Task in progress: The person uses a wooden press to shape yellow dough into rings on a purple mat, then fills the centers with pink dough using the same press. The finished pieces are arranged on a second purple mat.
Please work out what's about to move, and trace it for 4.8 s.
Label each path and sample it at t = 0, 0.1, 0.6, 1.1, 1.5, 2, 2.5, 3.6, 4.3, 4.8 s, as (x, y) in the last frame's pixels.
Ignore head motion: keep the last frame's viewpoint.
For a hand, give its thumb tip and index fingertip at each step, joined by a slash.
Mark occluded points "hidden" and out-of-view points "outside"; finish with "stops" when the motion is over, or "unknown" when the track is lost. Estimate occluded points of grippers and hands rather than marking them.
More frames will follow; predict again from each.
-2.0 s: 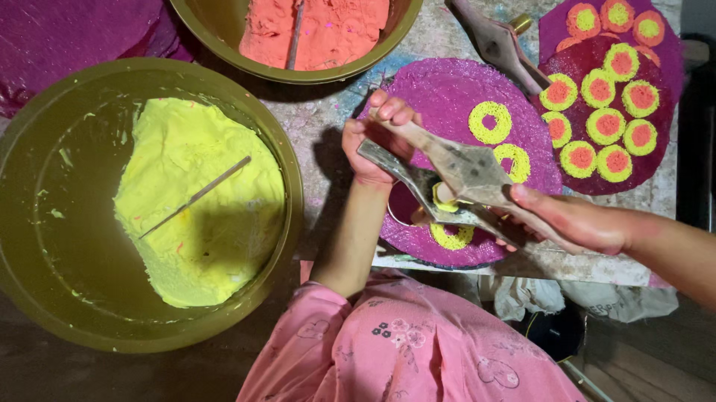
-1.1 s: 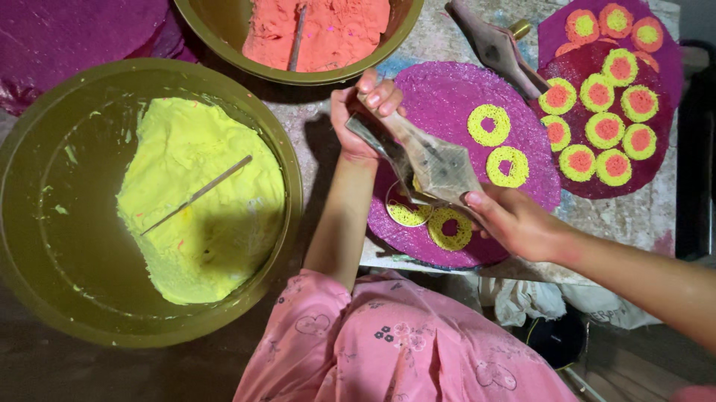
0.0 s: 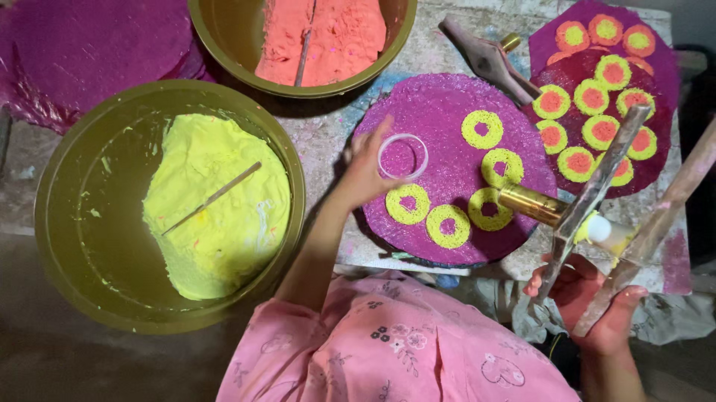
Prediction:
grey dough press with brass barrel and yellow residue: (599, 231) (603, 232) (586, 222) (503, 213) (441, 185) (431, 179) (408, 186) (644, 243) (503, 172) (493, 173)
thin white ring: (403, 157) (399, 144) (400, 183) (402, 204) (402, 204) (402, 204) (402, 204) (466, 183) (465, 189) (465, 189)
left hand: (406, 178)/(386, 119) (392, 143)/(360, 99) (390, 207)/(395, 199) (407, 192)/(400, 154) (335, 113)/(362, 124) (346, 120)/(360, 132) (325, 119)/(343, 137) (458, 211)/(477, 145) (415, 92)/(441, 116) (414, 98)/(431, 125)
right hand: (647, 292)/(550, 258) (649, 296)/(550, 260) (632, 285)/(540, 250) (555, 250)/(495, 246) (484, 193)/(480, 230) (466, 195)/(485, 224) (444, 199)/(449, 223) (695, 301)/(599, 275) (538, 188)/(550, 232) (524, 185)/(532, 200)

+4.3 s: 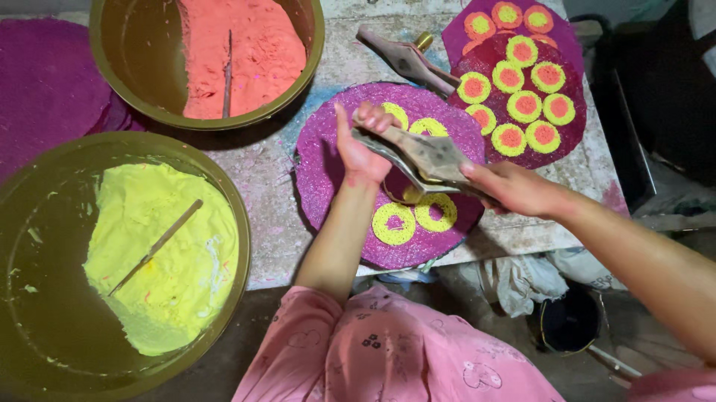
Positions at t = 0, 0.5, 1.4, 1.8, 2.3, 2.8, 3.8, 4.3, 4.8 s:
grey dough press with brass barrel and yellow residue: (431, 160) (423, 162) (472, 140) (537, 167) (471, 174) (286, 360) (83, 276) outside (7, 333)
thin white ring: (404, 184) (404, 184) (404, 184) (408, 181) (347, 155) stops
knife with yellow dough residue: (156, 248) (156, 248) (156, 248) (156, 248) (156, 248) (156, 248) (130, 251) (116, 253) (137, 305)
left hand: (332, 101)/(361, 119) (335, 106)/(356, 129) (393, 124)/(407, 120) (416, 206)/(407, 147) (388, 205)/(377, 144) (273, 391)/(275, 371) (113, 296)/(138, 295) (47, 325)/outside (52, 324)/(8, 320)
right hand: (466, 168)/(489, 206) (451, 168)/(467, 180) (511, 161)/(515, 172) (571, 214)/(529, 214) (490, 225)/(481, 224) (355, 338)/(329, 263) (97, 203)/(36, 183) (145, 235)/(133, 234) (138, 314)/(152, 284)

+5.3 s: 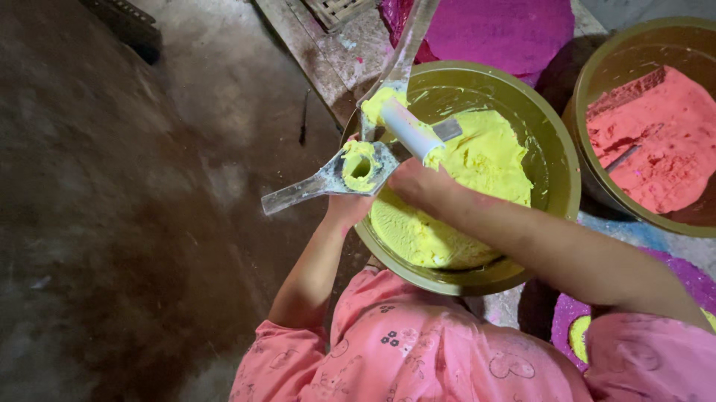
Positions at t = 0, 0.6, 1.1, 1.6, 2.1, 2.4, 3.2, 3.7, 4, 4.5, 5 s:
grey dough press with brass barrel and yellow residue: (367, 151) (400, 148) (469, 186) (457, 150) (451, 128) (462, 148) (453, 184) (446, 173) (441, 169) (424, 119) (402, 96)
knife with yellow dough residue: (437, 217) (485, 226) (492, 210) (498, 192) (480, 191) (504, 204) (505, 200) (492, 201) (475, 205) (459, 206) (458, 205)
left hand: (390, 169)/(384, 145) (414, 169)/(397, 129) (479, 217)/(485, 191) (466, 173)/(448, 116) (461, 155)/(443, 101) (452, 158)/(431, 105) (461, 211)/(470, 164) (443, 179)/(454, 146) (437, 180)/(451, 146) (435, 152)/(427, 108) (422, 125)/(408, 96)
right hand: (405, 185)/(408, 186) (527, 240)/(512, 230) (522, 235)/(514, 210) (514, 221)/(513, 179) (503, 219)/(502, 189) (541, 215)/(530, 205) (595, 230)/(570, 212) (578, 246)/(560, 221) (535, 237)/(526, 218) (501, 228)/(489, 195) (488, 234)/(476, 199)

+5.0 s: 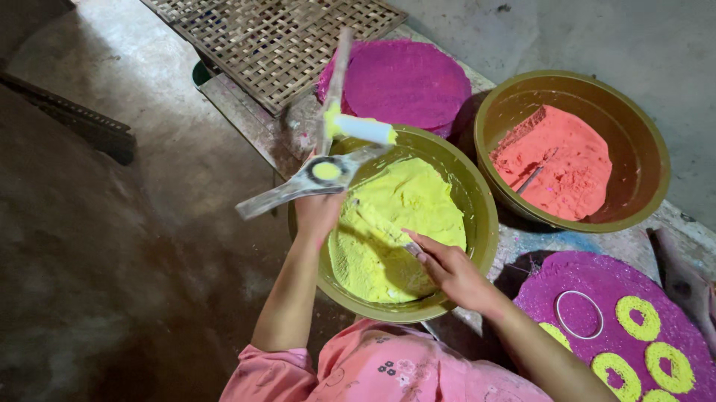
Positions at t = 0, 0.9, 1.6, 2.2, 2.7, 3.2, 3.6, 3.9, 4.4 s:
grey dough press with brass barrel and yellow residue: (328, 156) (398, 286) (560, 319) outside outside (670, 400) (670, 350) (651, 326) (669, 339)
thin white ring: (580, 314) (580, 314) (580, 314) (581, 325) (587, 338) (596, 333) stops
left hand: (348, 176)/(333, 156) (414, 296)/(418, 276) (516, 317)/(543, 256) (579, 310)/(584, 302) (592, 320)/(589, 308) (635, 296)/(677, 291) (610, 250)/(632, 244) (590, 222)/(607, 229) (623, 233)/(634, 242)
right hand: (421, 259)/(407, 231) (435, 295)/(423, 262) outside/(541, 352) outside outside outside outside (692, 366)/(644, 394) (704, 377)/outside

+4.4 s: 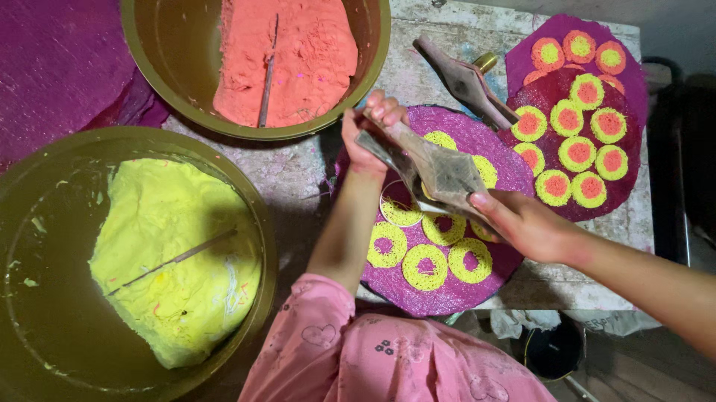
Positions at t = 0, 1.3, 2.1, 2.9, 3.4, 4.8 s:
grey dough press with brass barrel and yellow residue: (442, 179) (662, 301) (657, 325) (562, 291) (402, 337) (465, 291)
thin white ring: (402, 202) (403, 177) (375, 211) (382, 246) (377, 254) (377, 254)
left hand: (356, 97)/(369, 101) (411, 207)/(388, 133) (372, 253)/(340, 221) (397, 254)/(350, 204) (297, 171)/(325, 180) (373, 221)/(364, 185)
right hand: (476, 196)/(480, 227) (664, 339)/(568, 290) (640, 334)/(563, 278) (583, 302)/(523, 270) (460, 234)/(460, 270) (525, 250)/(518, 274)

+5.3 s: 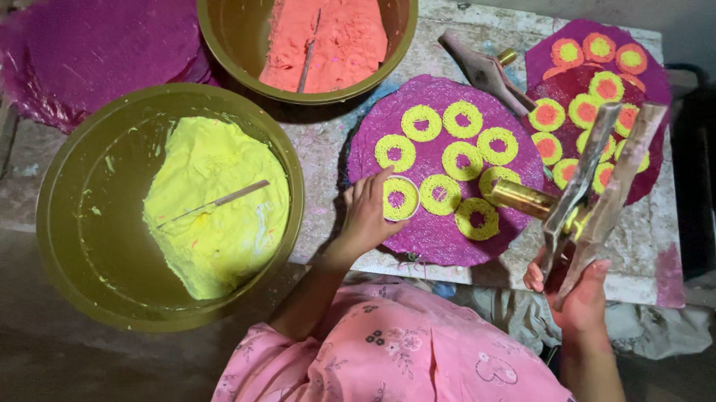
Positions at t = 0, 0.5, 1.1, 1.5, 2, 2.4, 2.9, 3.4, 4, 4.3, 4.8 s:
grey dough press with brass barrel and yellow residue: (580, 218) (593, 266) (576, 246) (585, 246) (601, 248) hidden hidden hidden hidden hidden hidden
pink-stained dough press with brass barrel: (487, 73) (487, 73) (487, 73) (488, 73) (493, 11) (373, 265) (230, 179) (240, 32) outside outside outside
thin white ring: (397, 198) (335, 242) (336, 235) (339, 226) stops
knife with pink dough residue: (309, 54) (309, 54) (309, 54) (309, 54) (309, 54) (309, 54) (309, 54) (309, 54) (296, 52) (289, 51) (278, 50)
left hand: (409, 221)/(389, 165) (355, 259)/(319, 222) (353, 245)/(325, 217) (363, 238)/(349, 212) (349, 224)/(345, 195) (369, 285)/(389, 270) (185, 192)/(199, 183) (224, 58)/(239, 63) outside outside/(222, 0) outside
right hand: (614, 264)/(546, 254) (564, 296)/(601, 305) (570, 282)/(610, 269) (506, 91)/(532, 66) (517, 45)/(520, 55) (404, 263)/(402, 221) (312, 233)/(337, 205) outside outside outside (257, 43)/(254, 40)

